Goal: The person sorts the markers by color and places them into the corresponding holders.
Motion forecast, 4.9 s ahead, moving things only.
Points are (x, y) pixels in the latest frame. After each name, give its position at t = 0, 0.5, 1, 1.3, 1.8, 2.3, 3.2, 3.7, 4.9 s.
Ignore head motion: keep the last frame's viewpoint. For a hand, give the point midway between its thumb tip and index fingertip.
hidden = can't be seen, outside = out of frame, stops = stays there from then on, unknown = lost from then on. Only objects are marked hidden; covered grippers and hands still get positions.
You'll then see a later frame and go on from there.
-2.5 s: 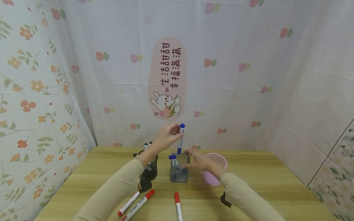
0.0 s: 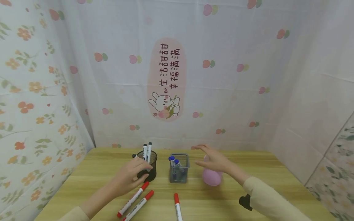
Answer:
red-capped white marker: (134, 198) (134, 198) (134, 198) (136, 197) (128, 199) (132, 192) (154, 196) (176, 191) (198, 162)
left hand: (153, 172) (140, 188) (133, 211) (135, 215) (129, 213) (135, 200) (158, 197) (180, 190) (203, 160)
right hand: (196, 155) (215, 157) (220, 160) (220, 163) stops

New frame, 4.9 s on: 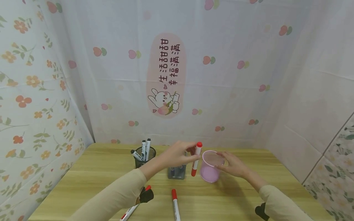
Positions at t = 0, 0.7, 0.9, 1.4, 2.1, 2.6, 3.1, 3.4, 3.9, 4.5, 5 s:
red-capped white marker: (196, 159) (204, 150) (205, 148) (211, 146) (212, 150) (211, 165) stops
red-capped white marker: (133, 208) (133, 208) (133, 208) (133, 208) (133, 208) (133, 208) (133, 208) (133, 208) (133, 208) (133, 208) (138, 203)
left hand: (202, 157) (210, 147) (211, 145) (216, 144) (219, 147) (217, 146) (210, 152) (204, 168) (170, 190) (138, 204) outside

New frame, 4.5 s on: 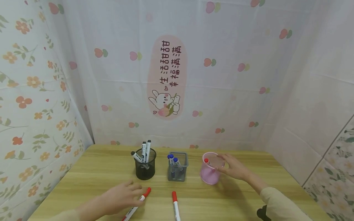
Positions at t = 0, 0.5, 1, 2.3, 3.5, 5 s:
red-capped white marker: (137, 205) (140, 205) (151, 207) (195, 182) (213, 145) (211, 167)
left hand: (138, 206) outside (153, 210) (198, 181) (217, 141) (217, 160)

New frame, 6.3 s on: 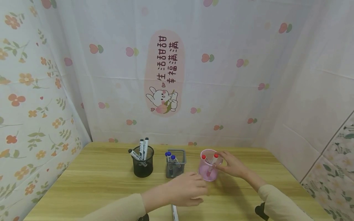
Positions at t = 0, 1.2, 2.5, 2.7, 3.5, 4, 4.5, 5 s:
red-capped white marker: (175, 209) (174, 207) (209, 170) (212, 162) (213, 144) (213, 143) (212, 149) (210, 157)
left hand: (207, 198) outside (217, 167) (219, 158) (220, 140) (219, 138) (217, 145) (217, 151)

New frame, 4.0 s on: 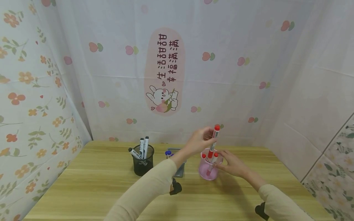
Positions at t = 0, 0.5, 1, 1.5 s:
red-capped white marker: (213, 142) (212, 148) (211, 156) (209, 161)
left hand: (220, 138) (217, 144) (217, 151) (215, 152)

